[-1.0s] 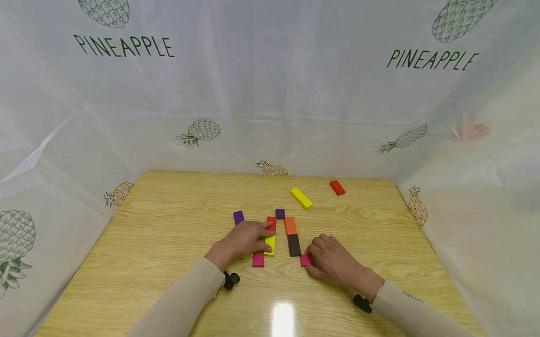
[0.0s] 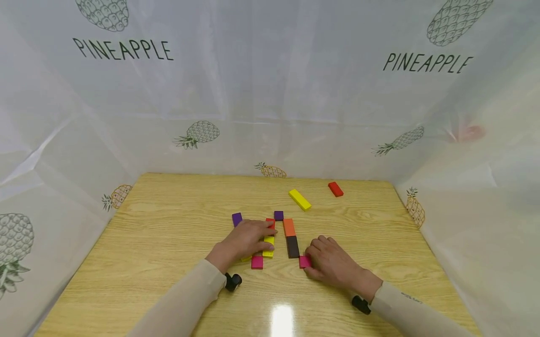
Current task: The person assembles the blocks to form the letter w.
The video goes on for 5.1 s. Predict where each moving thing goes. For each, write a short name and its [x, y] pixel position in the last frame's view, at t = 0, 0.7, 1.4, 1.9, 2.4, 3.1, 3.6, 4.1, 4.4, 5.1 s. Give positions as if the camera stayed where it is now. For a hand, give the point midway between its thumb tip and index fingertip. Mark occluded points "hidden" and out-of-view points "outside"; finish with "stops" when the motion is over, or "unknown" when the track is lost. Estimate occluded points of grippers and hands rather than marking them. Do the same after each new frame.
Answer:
long yellow block: [300, 199] [300, 199] [300, 199] [300, 199] [300, 199] [303, 201] [315, 213] [315, 215] [314, 215] [321, 227]
left hand: [277, 244] [298, 249] stops
right hand: [309, 267] [308, 267] [309, 267] [308, 267] [313, 232] [313, 215] [320, 231] [316, 217] [317, 219] [327, 232]

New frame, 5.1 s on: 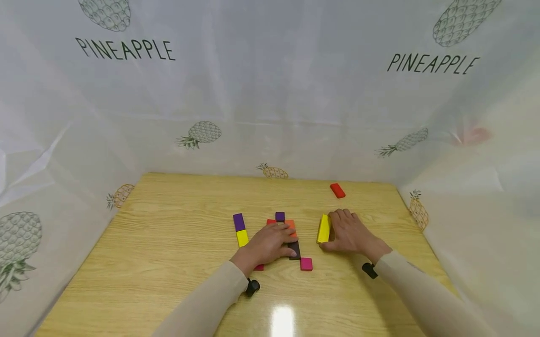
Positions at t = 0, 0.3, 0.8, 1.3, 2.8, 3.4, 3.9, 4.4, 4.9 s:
long yellow block: [323, 228] [324, 238] [319, 243] stops
right hand: [328, 234] [328, 243] [322, 248] [320, 249] [320, 248] [321, 237] [337, 208] stops

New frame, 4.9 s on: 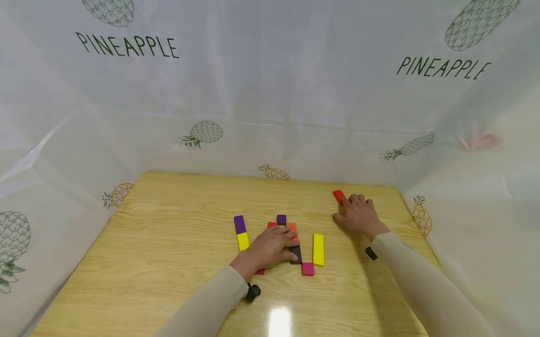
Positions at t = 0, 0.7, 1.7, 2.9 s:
red rectangular block: [339, 198] [337, 211] [332, 218] [318, 224]
right hand: [343, 211] [340, 229] [338, 222] [323, 225]

